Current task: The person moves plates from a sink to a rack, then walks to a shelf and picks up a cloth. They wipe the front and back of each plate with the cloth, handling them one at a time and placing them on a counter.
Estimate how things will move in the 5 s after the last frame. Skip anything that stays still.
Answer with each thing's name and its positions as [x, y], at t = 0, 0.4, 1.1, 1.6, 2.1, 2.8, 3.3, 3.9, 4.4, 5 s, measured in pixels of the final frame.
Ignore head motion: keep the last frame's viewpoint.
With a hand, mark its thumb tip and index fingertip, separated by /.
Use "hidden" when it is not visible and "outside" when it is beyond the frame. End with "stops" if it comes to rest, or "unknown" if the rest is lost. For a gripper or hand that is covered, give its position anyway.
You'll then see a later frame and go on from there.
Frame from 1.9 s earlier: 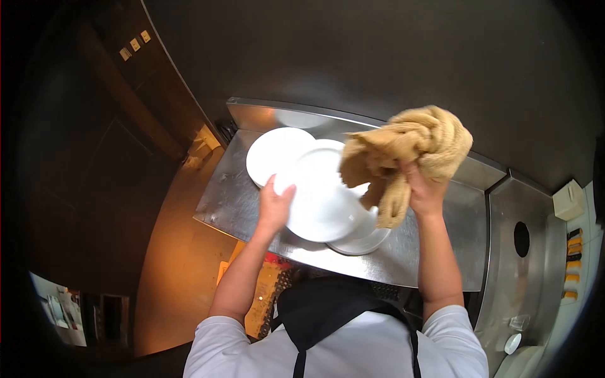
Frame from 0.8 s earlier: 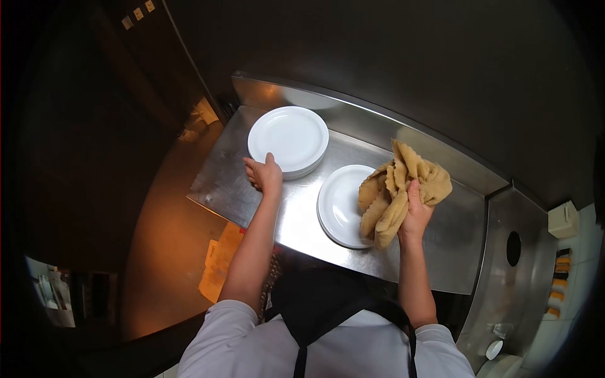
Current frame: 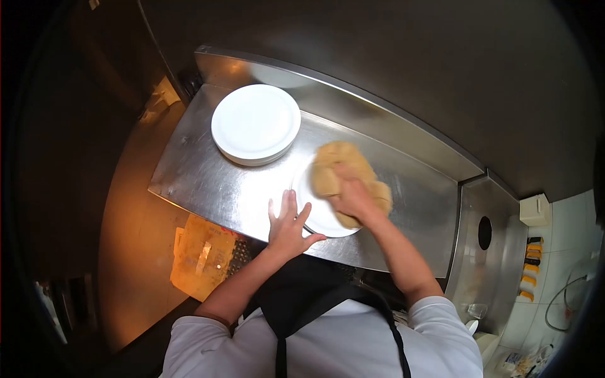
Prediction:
tan cloth: [346, 177] [358, 176] [351, 173] [354, 205] [329, 205] [390, 192] [353, 182] [335, 201] [352, 162] [391, 182]
round white plate: [330, 195] [330, 195] [330, 195] [330, 195] [330, 195] [340, 180] [288, 189] [289, 205] [304, 227] [338, 148]
left hand: [323, 238]/[310, 206] [321, 235]/[308, 208] [320, 238]/[291, 193] [321, 234]/[285, 191] [308, 226]/[287, 189] [322, 159]/[308, 149] [336, 170]/[348, 180] [321, 183]/[335, 173] [330, 181]/[340, 183] [338, 106]/[313, 100]
right hand: [328, 197]/[331, 171] [346, 186]/[353, 163] [327, 185]/[354, 156] [350, 233]/[347, 214] [318, 239]/[317, 214] [378, 189]/[387, 180] [336, 215]/[340, 179] [318, 215]/[334, 180] [333, 204]/[344, 166] [377, 171]/[387, 159]

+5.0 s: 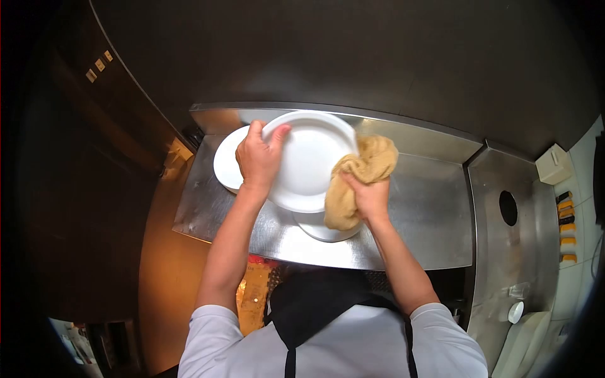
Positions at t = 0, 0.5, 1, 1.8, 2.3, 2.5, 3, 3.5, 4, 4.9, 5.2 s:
tan cloth: [360, 177] [366, 173] [300, 147] [374, 164] [379, 162] [355, 164] [326, 215] [305, 189] [345, 208] [301, 229] [370, 213]
round white plate: [308, 161] [310, 159] [326, 192] [237, 165] [246, 156] stops
left hand: [286, 125]/[269, 126] [273, 178]/[265, 165] [304, 197]/[301, 178] [219, 184]/[205, 181] [233, 170]/[208, 174] [315, 229]/[279, 201] [324, 238]/[289, 210] [319, 237]/[309, 218] [315, 235]/[310, 218] [296, 246]/[269, 206] [288, 224]/[270, 197]
right hand: [342, 170]/[353, 158] [352, 166]/[361, 152] [292, 180]/[300, 128] [375, 160]/[380, 147] [369, 162]/[378, 150] [338, 172]/[348, 157] [328, 248]/[320, 222] [306, 214]/[297, 196] [328, 215]/[338, 204] [288, 254]/[293, 231] [356, 214]/[371, 202]

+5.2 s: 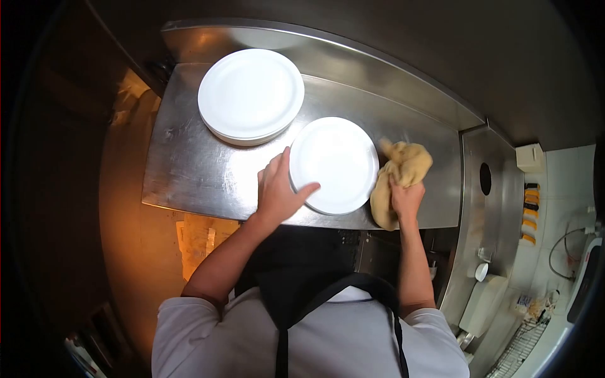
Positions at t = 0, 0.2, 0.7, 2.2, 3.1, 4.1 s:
tan cloth: [400, 176] [379, 169] [390, 166] [369, 224] [412, 129] [451, 95]
round white plate: [334, 165] [332, 166] [340, 158] [305, 142] [369, 97] [306, 134]
left hand: [312, 186]/[287, 150] [300, 156]/[288, 148] [337, 137]/[307, 132] [309, 141]/[335, 157] [424, 108]/[375, 64] [274, 143]/[258, 124]
right hand: [387, 176]/[399, 163] [363, 165]/[374, 151] [378, 165]/[386, 153] [365, 246]/[372, 195] [399, 123]/[400, 111] [428, 122]/[444, 87]

